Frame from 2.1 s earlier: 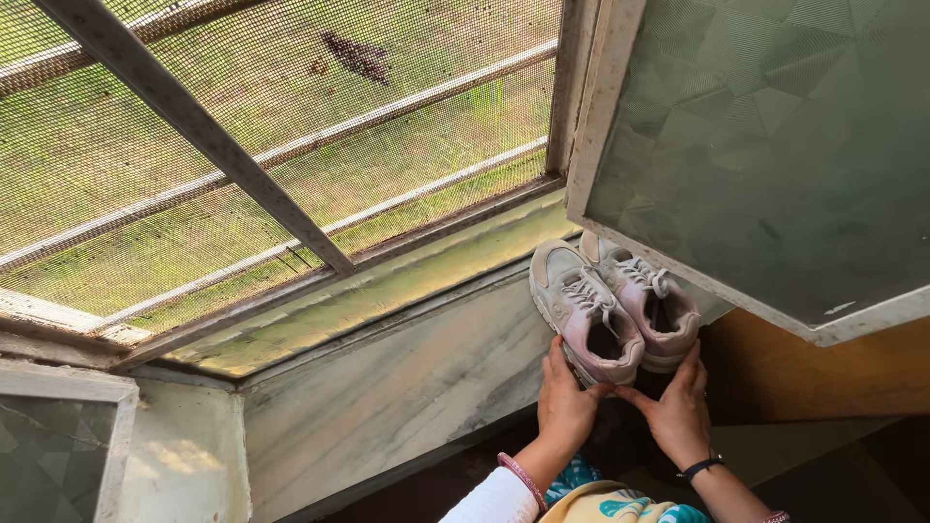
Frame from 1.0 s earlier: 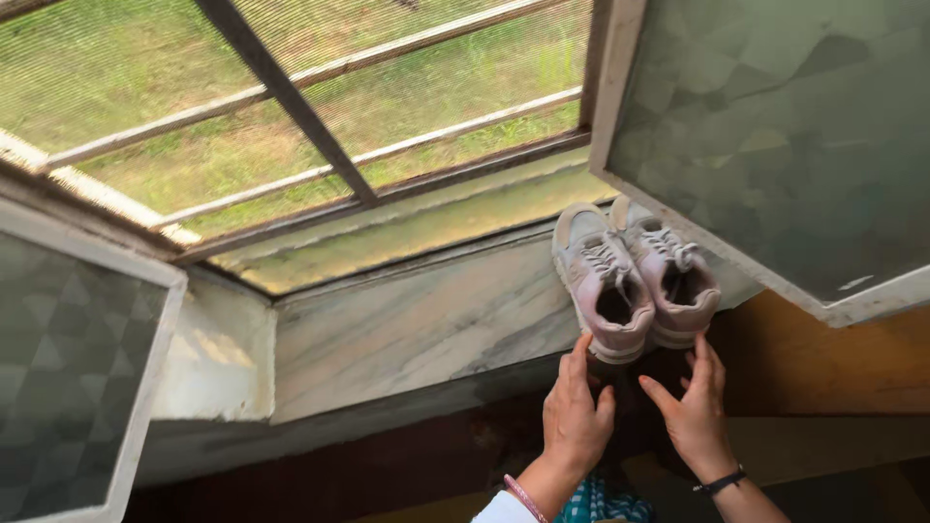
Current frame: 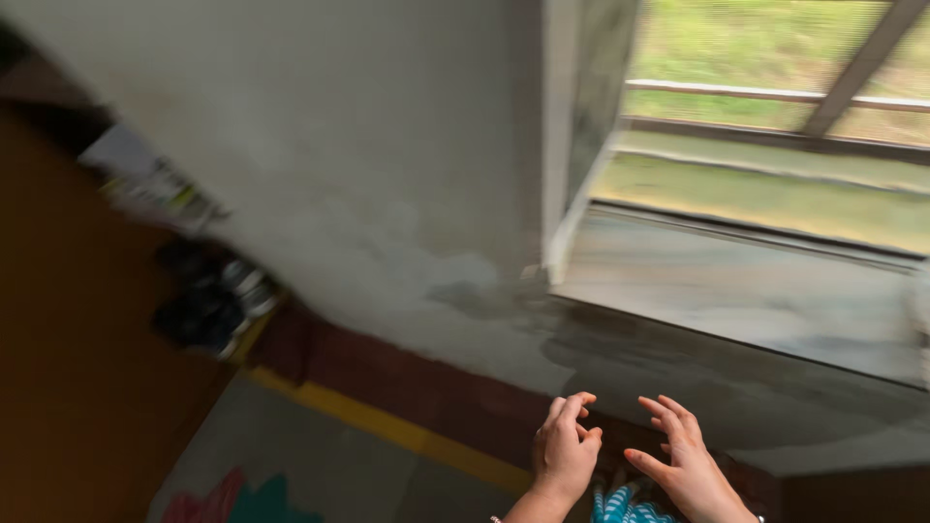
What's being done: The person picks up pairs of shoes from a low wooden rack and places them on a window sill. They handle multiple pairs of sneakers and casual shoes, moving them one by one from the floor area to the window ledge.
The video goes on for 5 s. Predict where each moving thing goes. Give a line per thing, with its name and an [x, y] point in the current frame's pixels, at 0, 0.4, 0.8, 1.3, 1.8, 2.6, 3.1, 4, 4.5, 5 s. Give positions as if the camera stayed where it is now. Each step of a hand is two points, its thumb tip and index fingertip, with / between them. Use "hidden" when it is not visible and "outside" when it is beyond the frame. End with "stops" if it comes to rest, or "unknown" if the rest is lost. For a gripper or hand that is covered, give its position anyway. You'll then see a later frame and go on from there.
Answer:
black sneaker with white swoosh: [189, 264] [189, 264] [189, 264] [189, 264] [189, 264] [189, 264] [175, 273] [141, 278] [162, 286] [174, 305]
left hand: [598, 432]/[592, 400] [500, 449]/[494, 429] [432, 428]/[427, 416] [281, 457]/[282, 441] [200, 435]/[206, 424] [145, 297]/[141, 289] [165, 286]/[147, 276] [91, 297]/[88, 285] [78, 297]/[80, 284] [72, 269]/[65, 272]
right hand: [624, 451]/[640, 397] [532, 454]/[532, 408] [472, 445]/[459, 410] [336, 485]/[346, 453] [208, 457]/[232, 427] [168, 315]/[183, 307] [218, 314]/[226, 316] [153, 274]/[194, 279] [139, 289]/[181, 293] [171, 296]/[185, 289]

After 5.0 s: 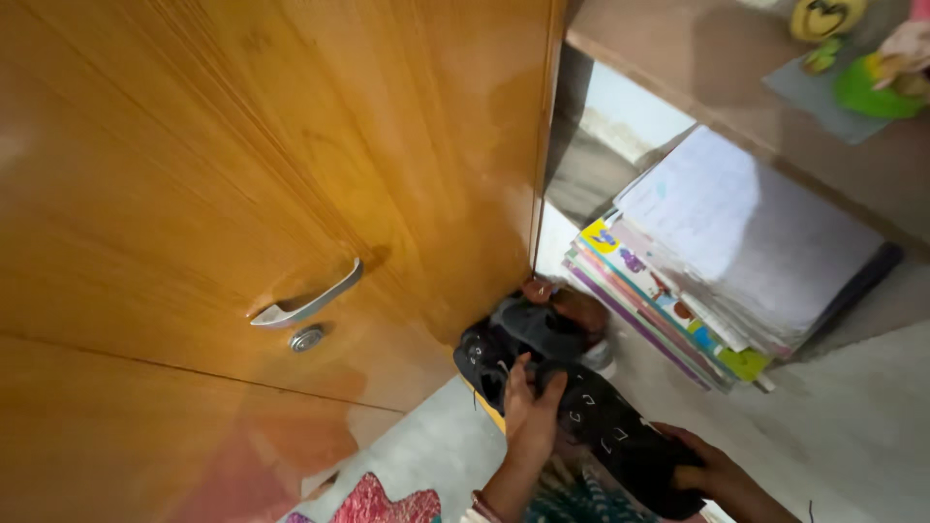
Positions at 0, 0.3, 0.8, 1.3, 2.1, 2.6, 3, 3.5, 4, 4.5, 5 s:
black sneaker with white swoosh: [618, 436] [631, 440] [633, 437] [684, 482] outside outside outside outside outside outside hidden
left hand: [563, 377]/[526, 353] [573, 397]/[550, 374] [556, 408]/[545, 401] [621, 437]/[608, 416] outside outside unknown
right hand: [683, 481]/[654, 433] [709, 473]/[676, 426] [749, 455]/[710, 424] [833, 521]/[781, 502] outside outside outside outside outside unknown

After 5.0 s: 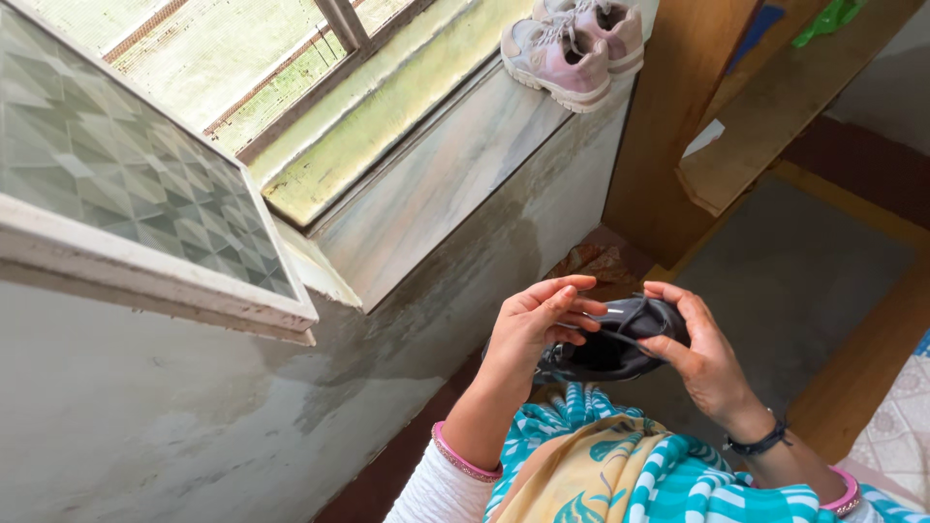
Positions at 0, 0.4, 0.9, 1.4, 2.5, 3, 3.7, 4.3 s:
black sneaker with white swoosh: [603, 341] [587, 317] [555, 244] [530, 195] [516, 96] [520, 87] stops
left hand: [571, 287]/[592, 282] [622, 273]/[617, 266] [567, 207]/[575, 172] [547, 186]/[550, 180] [561, 107]/[499, 77] [562, 106]/[501, 72] [554, 136]/[514, 122] [517, 217]/[483, 207]
right hand: [648, 341]/[648, 289] [623, 313]/[635, 247] [581, 243]/[598, 184] [583, 177]/[580, 145] [569, 103]/[568, 109] [577, 104]/[566, 102] [574, 105]/[556, 125] [525, 172]/[511, 181]

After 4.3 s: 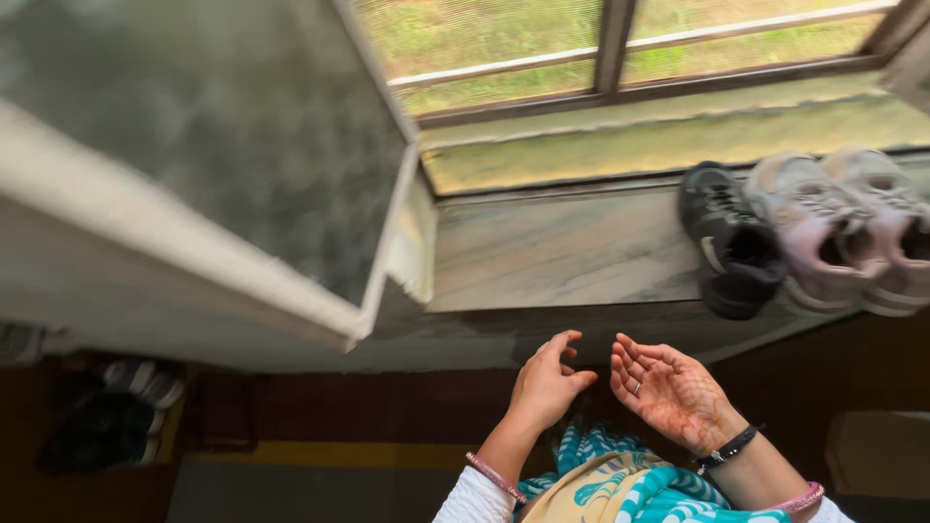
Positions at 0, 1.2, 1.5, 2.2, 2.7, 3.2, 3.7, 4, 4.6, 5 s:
black sneaker with white swoosh: [80, 447] [80, 447] [80, 447] [80, 447] [80, 447] [80, 447] [80, 447] [42, 501] outside outside
left hand: [593, 381]/[575, 336] [289, 513]/[282, 496] [262, 519]/[259, 500] outside outside [62, 517]/[72, 504] [79, 514]/[72, 503] [80, 503]/[74, 493] [33, 519]/[36, 503] outside
right hand: [643, 348]/[622, 341] [287, 446]/[279, 454] [258, 453]/[257, 458] [141, 504]/[146, 506] [72, 520]/[80, 513] [35, 479]/[37, 480] [49, 471]/[46, 474] [29, 496]/[26, 500] outside outside

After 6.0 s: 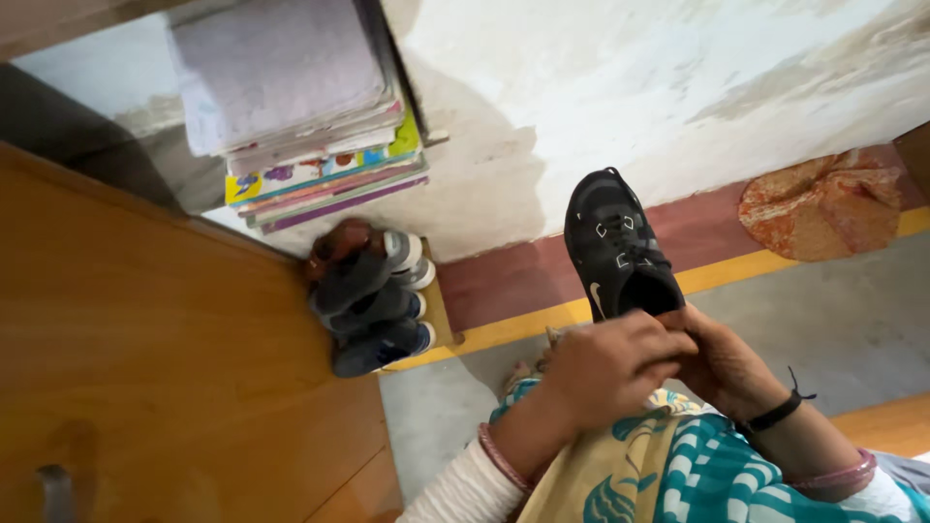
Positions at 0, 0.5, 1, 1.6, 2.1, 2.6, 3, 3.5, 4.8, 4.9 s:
black sneaker with white swoosh: [622, 254] [707, 276] [856, 280] outside outside outside outside outside outside outside
left hand: [670, 360]/[685, 344] [757, 298]/[727, 258] outside outside outside outside outside outside outside outside
right hand: [676, 308]/[648, 309] [731, 353]/[756, 274] [843, 338]/[865, 286] outside outside outside outside outside outside outside

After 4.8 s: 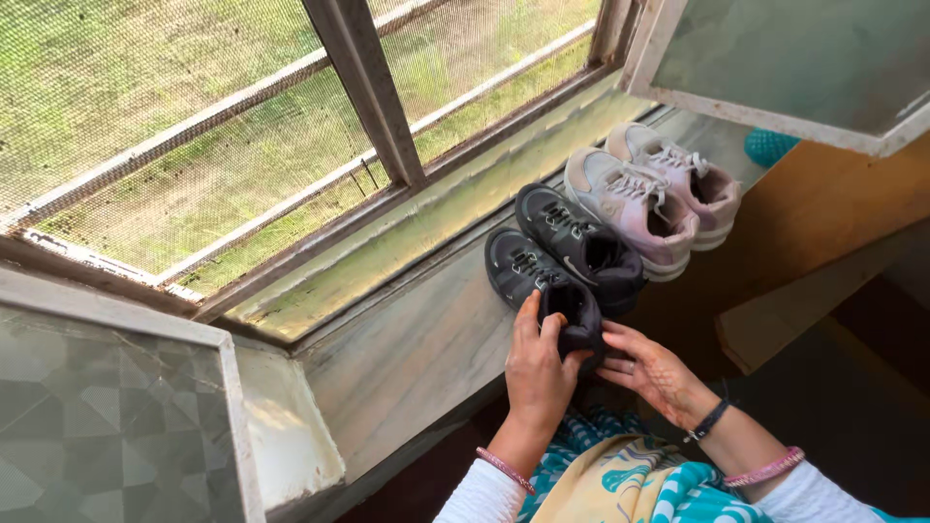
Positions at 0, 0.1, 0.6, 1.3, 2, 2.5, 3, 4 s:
black sneaker with white swoosh: [578, 247] [578, 247] [572, 243] [563, 238] [560, 235] [560, 235] [560, 235] hidden
black sneaker with white swoosh: [543, 295] [544, 287] [540, 283] [516, 267] [515, 266] [515, 266] [515, 266] hidden
left hand: [583, 353]/[559, 317] [587, 351]/[551, 298] [587, 337]/[511, 282] [571, 316]/[499, 263] [554, 320]/[491, 299] [540, 422]/[493, 398] outside outside
right hand: [614, 336]/[597, 324] [626, 336]/[621, 316] [632, 308]/[640, 263] [623, 300]/[619, 233] [626, 307]/[623, 235] [615, 438]/[598, 414] outside outside

